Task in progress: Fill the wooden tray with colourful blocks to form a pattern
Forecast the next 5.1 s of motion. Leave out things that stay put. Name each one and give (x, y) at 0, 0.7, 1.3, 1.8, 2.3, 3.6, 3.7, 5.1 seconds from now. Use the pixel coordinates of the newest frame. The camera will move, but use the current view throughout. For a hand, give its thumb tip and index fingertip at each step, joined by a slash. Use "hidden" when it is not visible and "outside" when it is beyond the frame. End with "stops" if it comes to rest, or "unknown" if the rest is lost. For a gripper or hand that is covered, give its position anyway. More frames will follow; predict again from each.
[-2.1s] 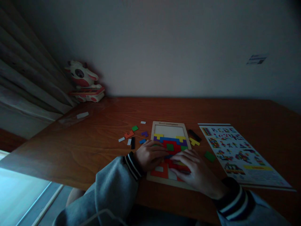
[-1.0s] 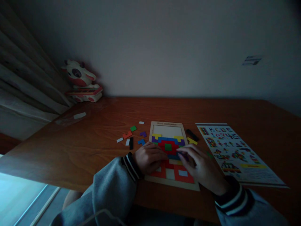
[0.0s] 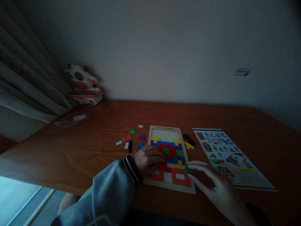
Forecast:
green square block: (189, 169) (165, 177) (164, 178) (168, 182) stops
small white rectangular block: (127, 145) (127, 145) (127, 145) (127, 145) hidden (169, 164) (171, 171) (171, 171)
left hand: (159, 162)/(165, 162) (159, 162)/(165, 162) (159, 163)/(166, 163) (124, 148)/(127, 143) (125, 150)/(129, 145) (160, 148)/(164, 145) (159, 147)/(163, 144) (158, 149)/(161, 146)
right hand: (192, 176)/(188, 168) (173, 186)/(164, 181) (172, 187)/(164, 173) (174, 187)/(169, 173) (180, 186)/(174, 176) (172, 161)/(171, 157) (175, 153)/(171, 150) (172, 149)/(172, 144)

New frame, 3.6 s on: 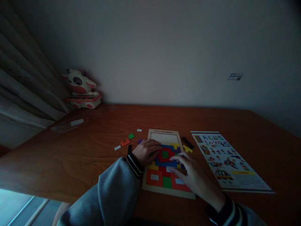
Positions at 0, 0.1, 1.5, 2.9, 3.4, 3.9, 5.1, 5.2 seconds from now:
small white rectangular block: (168, 169) (170, 177) stops
orange U-shaped block: (125, 143) (125, 143) (125, 143) (125, 143) (125, 143) (126, 142) (164, 148) (164, 149)
left hand: (159, 152)/(163, 149) (158, 151)/(162, 148) (158, 153)/(161, 150) (126, 137)/(127, 136) (130, 147)/(129, 140) (126, 143)/(128, 141) (163, 153)/(164, 153) (162, 153)/(164, 153)
right hand: (172, 166)/(170, 161) (174, 157)/(171, 154) (172, 153)/(171, 148) (187, 144)/(186, 142) stops

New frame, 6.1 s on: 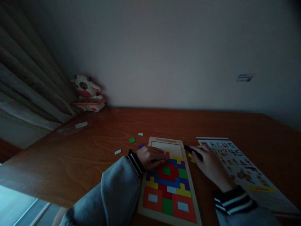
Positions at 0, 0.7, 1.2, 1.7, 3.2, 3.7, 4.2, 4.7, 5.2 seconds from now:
yellow T-shaped block: (191, 158) (192, 160) (195, 165) (176, 142) (173, 154) stops
dark brown bar block: (130, 152) (130, 152) (130, 152) hidden (148, 150) (169, 146) (176, 142) stops
left hand: (164, 162)/(168, 161) (166, 169)/(167, 165) (166, 169)/(166, 166) (139, 143)/(141, 141) (150, 160)/(150, 146) (161, 158)/(161, 146) (145, 149)/(145, 144) (145, 148)/(145, 144) (140, 152)/(143, 148)
right hand: (193, 152)/(189, 148) (195, 169)/(190, 163) (192, 164)/(192, 160) (175, 144)/(176, 142) (174, 148)/(172, 147) (170, 148)/(168, 146) (176, 144)/(175, 143) (177, 143)/(176, 142) (178, 142)/(177, 141)

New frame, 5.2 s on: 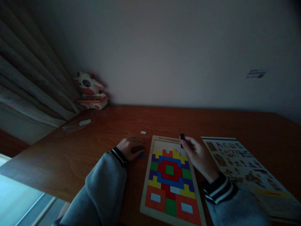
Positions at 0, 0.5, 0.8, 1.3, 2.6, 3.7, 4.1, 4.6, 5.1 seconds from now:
dark brown bar block: (182, 141) (182, 141) (182, 142) (182, 142) (182, 142) (183, 141) (179, 143) (188, 140) (184, 149)
purple T-shaped block: (142, 144) (142, 144) (142, 144) (142, 144) hidden (170, 149) stops
blue Z-shaped block: (142, 155) (142, 155) (142, 155) (137, 155) hidden hidden hidden hidden (134, 153)
left hand: (143, 151)/(146, 146) (142, 157)/(145, 151) (143, 161)/(145, 151) (135, 156)/(138, 151) (147, 142)/(149, 140) (166, 156)/(172, 154) (167, 157)/(172, 154) (169, 157)/(172, 155) (172, 164)/(179, 158)
right hand: (182, 141)/(180, 140) (182, 142)/(181, 140) (181, 143)/(181, 139) (182, 142)/(183, 138) (181, 142)/(181, 139) (182, 141)/(182, 138) (180, 145)/(178, 145) (188, 139)/(187, 137) (184, 146)/(183, 141)

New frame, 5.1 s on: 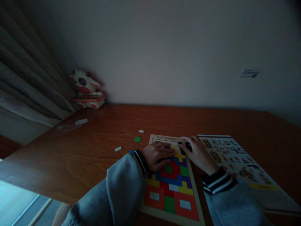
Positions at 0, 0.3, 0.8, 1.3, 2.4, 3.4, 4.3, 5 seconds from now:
blue Z-shaped block: (132, 151) (132, 151) (132, 151) (132, 151) (132, 151) (132, 151) (160, 136) (166, 144)
dark brown bar block: hidden hidden (191, 144) (186, 138) (179, 148) stops
left hand: (169, 162)/(176, 156) (170, 163)/(175, 159) (170, 163)/(174, 159) (171, 165)/(175, 159) (171, 165)/(174, 160) (128, 151)/(130, 144) (160, 140)/(159, 136) (166, 148)/(167, 143)
right hand: (181, 145)/(180, 139) (182, 146)/(180, 140) (190, 144)/(192, 145) (183, 139)/(182, 136) (179, 144)/(176, 142) (179, 146)/(174, 141) (180, 143)/(175, 141) (173, 148)/(170, 143)

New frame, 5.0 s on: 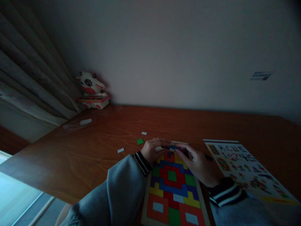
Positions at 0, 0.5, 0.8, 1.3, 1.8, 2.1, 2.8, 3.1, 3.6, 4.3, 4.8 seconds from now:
blue Z-shaped block: (170, 148) (161, 146) (159, 153) stops
dark brown bar block: hidden hidden hidden hidden (196, 151) (196, 150) (196, 149) (196, 144) (179, 143) (168, 147) (169, 146)
left hand: (170, 152)/(171, 147) (159, 142)/(159, 144) (160, 148)/(160, 147) (158, 148)/(159, 148) (151, 145)/(154, 143) (158, 155)/(162, 151) (158, 155)/(161, 153) (158, 154)/(162, 153) (159, 146)/(162, 144) (163, 148)/(162, 143) (162, 154)/(162, 146)
right hand: (177, 152)/(175, 147) (183, 148)/(181, 143) (183, 148)/(181, 143) (194, 143)/(192, 139) (196, 153)/(198, 151) (197, 152)/(197, 149) (200, 148)/(198, 149) (197, 144)/(195, 143) (182, 144)/(180, 141) (174, 148)/(171, 146) (175, 149)/(172, 147)

